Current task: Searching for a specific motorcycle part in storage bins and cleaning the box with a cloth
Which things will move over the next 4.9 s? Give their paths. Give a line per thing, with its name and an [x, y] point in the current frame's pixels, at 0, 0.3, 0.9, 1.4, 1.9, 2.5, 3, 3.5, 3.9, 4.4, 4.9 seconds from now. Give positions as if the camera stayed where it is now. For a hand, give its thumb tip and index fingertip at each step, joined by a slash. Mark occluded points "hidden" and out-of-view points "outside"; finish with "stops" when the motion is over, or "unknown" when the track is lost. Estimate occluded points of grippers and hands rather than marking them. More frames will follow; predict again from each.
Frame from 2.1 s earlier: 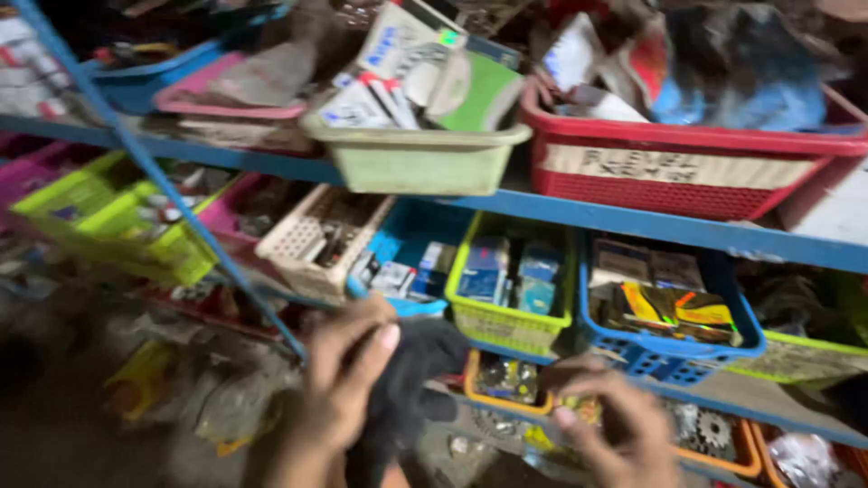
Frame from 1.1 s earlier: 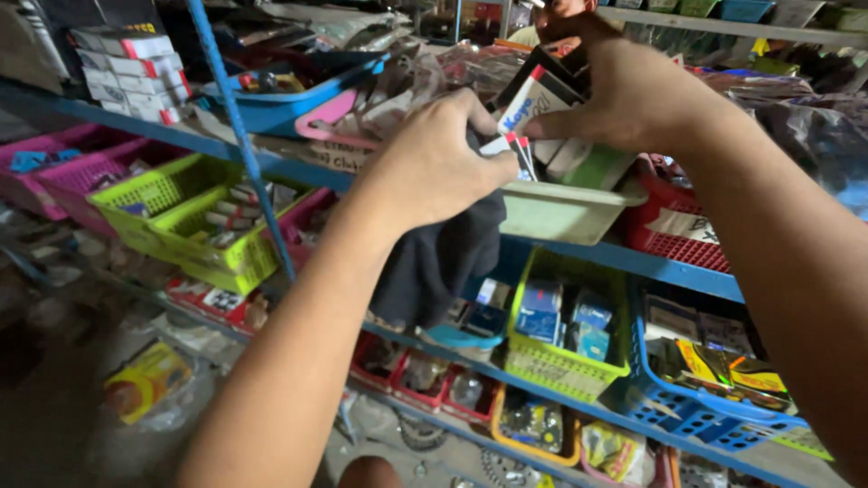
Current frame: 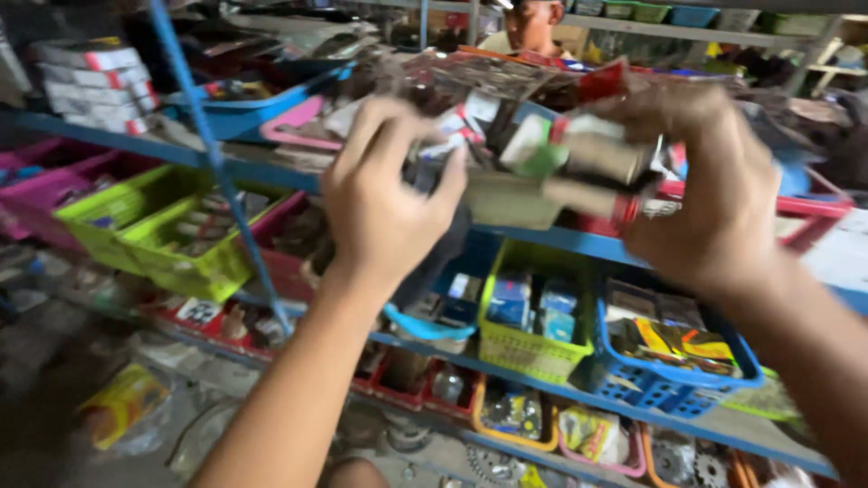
black cloth: [437, 244] [573, 442] outside outside [533, 450] [634, 415] [606, 409] [577, 433] [591, 431] [558, 430] [559, 437]
white and black Koyo bearing box: [599, 149] [650, 303] [586, 377] [557, 388] [514, 371] [544, 385] [572, 424] [537, 395] [548, 405] [528, 395] [531, 419]
white and black Koyo bearing box: [594, 201] [635, 344] [582, 415] [532, 431] [514, 408] [526, 423] [550, 433] [539, 430] [530, 426] [515, 413] [512, 425]
left hand: [455, 151]/[438, 142] [600, 351]/[603, 298] [561, 406]/[567, 384] [518, 406]/[531, 395] [493, 385]/[506, 371] [531, 406]/[535, 378] [563, 450]/[558, 400] [538, 434]/[533, 382] [536, 417]/[542, 379] [527, 414]/[528, 379] [548, 440]/[541, 402]
right hand: [557, 174]/[638, 106] [625, 348]/[680, 317] [590, 403]/[621, 394] [583, 428]/[603, 382] [550, 464]/[560, 419] [660, 425]/[658, 389] [602, 425]/[608, 393] [572, 444]/[582, 417] [582, 425]/[589, 399] [547, 434]/[555, 413] [555, 446]/[553, 413]

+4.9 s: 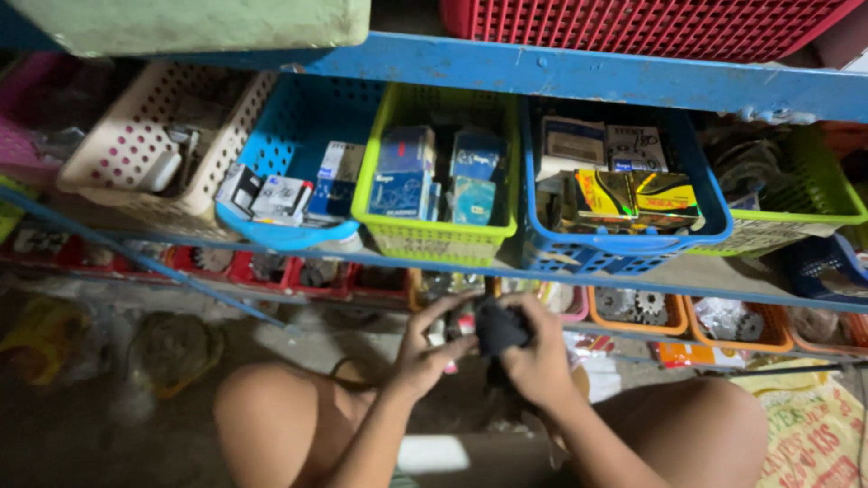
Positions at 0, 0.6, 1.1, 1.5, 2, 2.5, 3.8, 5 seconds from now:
black cloth: [500, 332] [512, 323] [493, 337] [520, 325] [521, 325] [484, 344] [483, 355] [488, 363]
white and black Koyo bearing box: [462, 323] [474, 326] [453, 314] [448, 308] [441, 308] [460, 304] [465, 299] [472, 326]
left hand: [485, 340]/[478, 296] [492, 360]/[487, 302] [440, 333]/[448, 281] [432, 328]/[434, 278] [408, 311]/[438, 287] [442, 313]/[443, 295] [469, 308]/[452, 289] [461, 311]/[442, 306]
right hand: [496, 341]/[493, 307] [503, 318]/[504, 295] [492, 348]/[484, 316] [513, 321]/[509, 294] [525, 304]/[514, 301] [479, 330]/[479, 325] [469, 348]/[478, 342] [505, 363]/[485, 290]

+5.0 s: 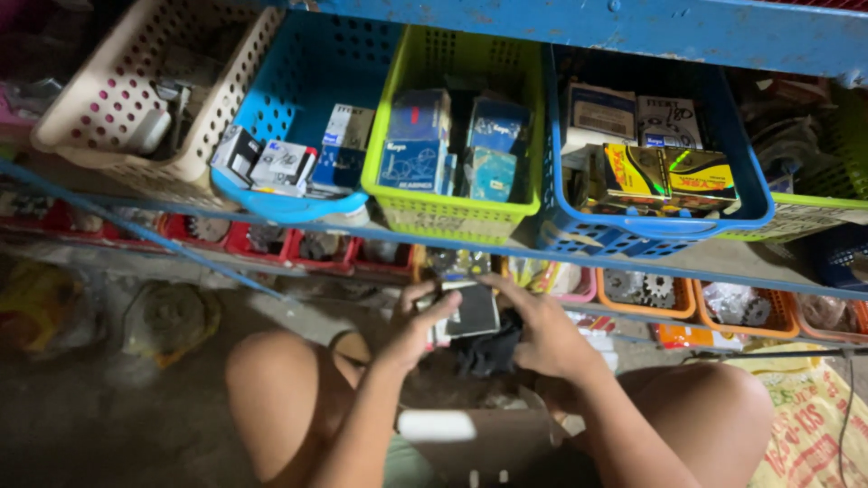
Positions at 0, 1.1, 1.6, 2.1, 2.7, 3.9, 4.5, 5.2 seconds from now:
black cloth: [488, 348] [483, 352] [496, 335] [497, 332] [494, 334] [506, 313] [478, 338] [489, 324]
white and black Koyo bearing box: [471, 309] [465, 306] [450, 304] [462, 319] [458, 315] [461, 323] [447, 306] [449, 304]
white and black Koyo bearing box: [437, 325] [432, 341] [429, 339] [425, 321] [426, 321] [427, 321] [418, 315] [432, 337]
left hand: [458, 294]/[438, 287] [454, 325]/[459, 275] [446, 336]/[456, 282] [468, 358]/[472, 299] [455, 348]/[466, 287] [464, 356]/[472, 298] [473, 349]/[458, 281] [437, 329]/[463, 285]
right hand: [504, 348]/[486, 273] [480, 341]/[481, 275] [496, 323]/[503, 285] [510, 305]/[521, 300] [497, 314]/[516, 315] [502, 310]/[512, 304] [473, 323]/[464, 317] [473, 326]/[490, 326]

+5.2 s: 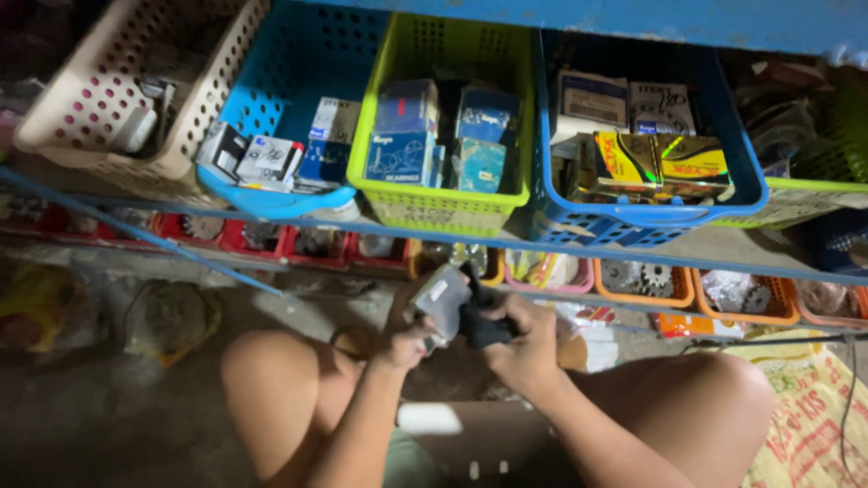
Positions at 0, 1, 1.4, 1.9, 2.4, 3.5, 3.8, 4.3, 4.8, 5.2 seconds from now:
black cloth: [484, 320] [484, 314] [485, 319] [489, 318] [505, 308] [476, 332] [499, 301] [472, 311] [478, 304] [474, 321]
white and black Koyo bearing box: [442, 300] [455, 302] [456, 306] [471, 330] [475, 316] [437, 299] [426, 288] [449, 297] [460, 308] [455, 291]
white and black Koyo bearing box: [426, 333] [438, 321] [437, 323] [450, 330] [448, 322] [424, 327] [419, 328] hidden hidden hidden
left hand: [430, 325]/[457, 281] [473, 335]/[467, 312] [477, 344]/[463, 320] [490, 365]/[477, 323] [487, 362]/[477, 300] [468, 329]/[452, 287] [421, 307]/[411, 288] [469, 307]/[472, 311] [478, 319]/[480, 315] [434, 281]/[465, 314]
right hand: [468, 322]/[485, 321] [480, 329]/[484, 318] [494, 331]/[482, 309] [498, 332]/[488, 307] [516, 306]/[502, 283] [473, 311]/[463, 308] [533, 259]/[519, 262] [478, 327]/[477, 274] [475, 308]/[471, 292] [456, 331]/[458, 318]

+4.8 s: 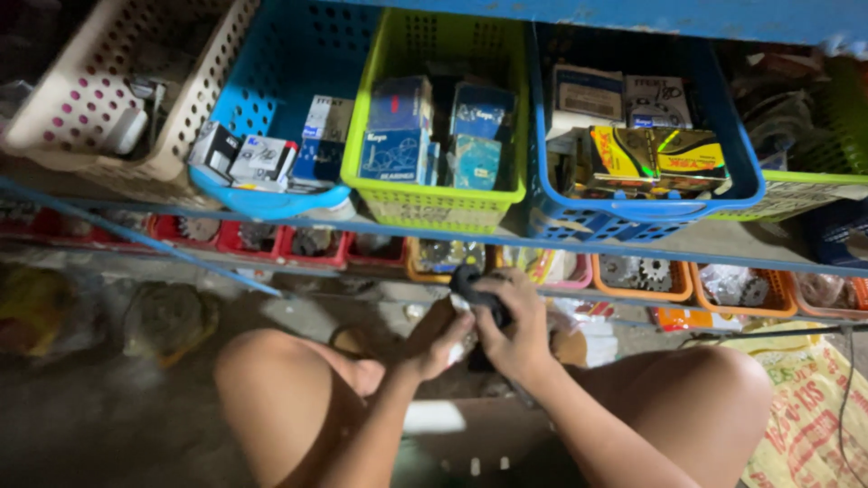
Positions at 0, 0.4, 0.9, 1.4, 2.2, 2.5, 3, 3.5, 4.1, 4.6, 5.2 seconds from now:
black cloth: [477, 301] [473, 318] [473, 303] [474, 312] [472, 308] [476, 296] [494, 302] [422, 329] [350, 304] [256, 288] [303, 260]
white and black Koyo bearing box: [460, 305] [454, 289] [446, 301] [435, 291] [431, 291] [447, 303] [447, 291] [399, 299] [370, 238] [327, 80] [360, 129]
white and black Koyo bearing box: hidden hidden [447, 343] [440, 333] [445, 334] [455, 345] [451, 338] [375, 357] [333, 342] [306, 333] [345, 295]
left hand: [478, 316]/[480, 312] [434, 279]/[465, 311] [437, 308]/[461, 308] [418, 305]/[441, 300] [428, 300]/[457, 290] [452, 313]/[465, 307] [435, 316]/[457, 274] [367, 346]/[394, 245] [348, 323]/[357, 274] [287, 300]/[286, 274] [327, 294]/[317, 261]
right hand: [475, 305]/[470, 289] [456, 329]/[458, 316] [465, 312]/[460, 306] [468, 318]/[467, 303] [464, 311]/[460, 319] [471, 308]/[467, 316] [474, 313]/[481, 260] [412, 351]/[412, 272] [332, 302]/[395, 223] [314, 119]/[313, 58] [343, 138]/[350, 113]

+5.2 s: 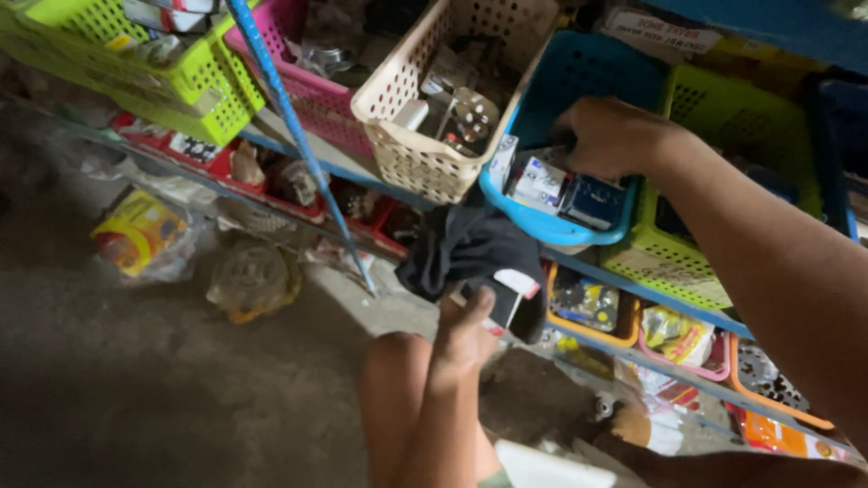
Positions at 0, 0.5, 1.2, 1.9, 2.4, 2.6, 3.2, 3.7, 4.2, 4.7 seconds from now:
black cloth: [468, 255] [465, 251] [465, 255] [535, 286] [618, 348] [593, 351] [593, 339] [627, 350] [609, 341] [641, 344]
white and black Koyo bearing box: [499, 300] [484, 290] [487, 294] [554, 337] [564, 338] [548, 345] [561, 355] [586, 349] [574, 334] [580, 348]
left hand: [487, 294]/[476, 259] [469, 270]/[480, 246] [473, 274]/[472, 249] [554, 322]/[546, 281] [571, 322]/[570, 294] [562, 329]/[570, 307] [580, 349]/[584, 332] [599, 351]/[607, 339] [584, 333]/[582, 311] [596, 343]/[598, 323]
right hand: [561, 158]/[559, 137] [563, 153]/[555, 129] [559, 152]/[551, 147] [586, 353]/[595, 307] [669, 343]/[671, 356] [631, 376]/[632, 373] [612, 363]/[632, 327] [682, 346]/[678, 330] [606, 374]/[611, 330] [617, 366]/[636, 349]

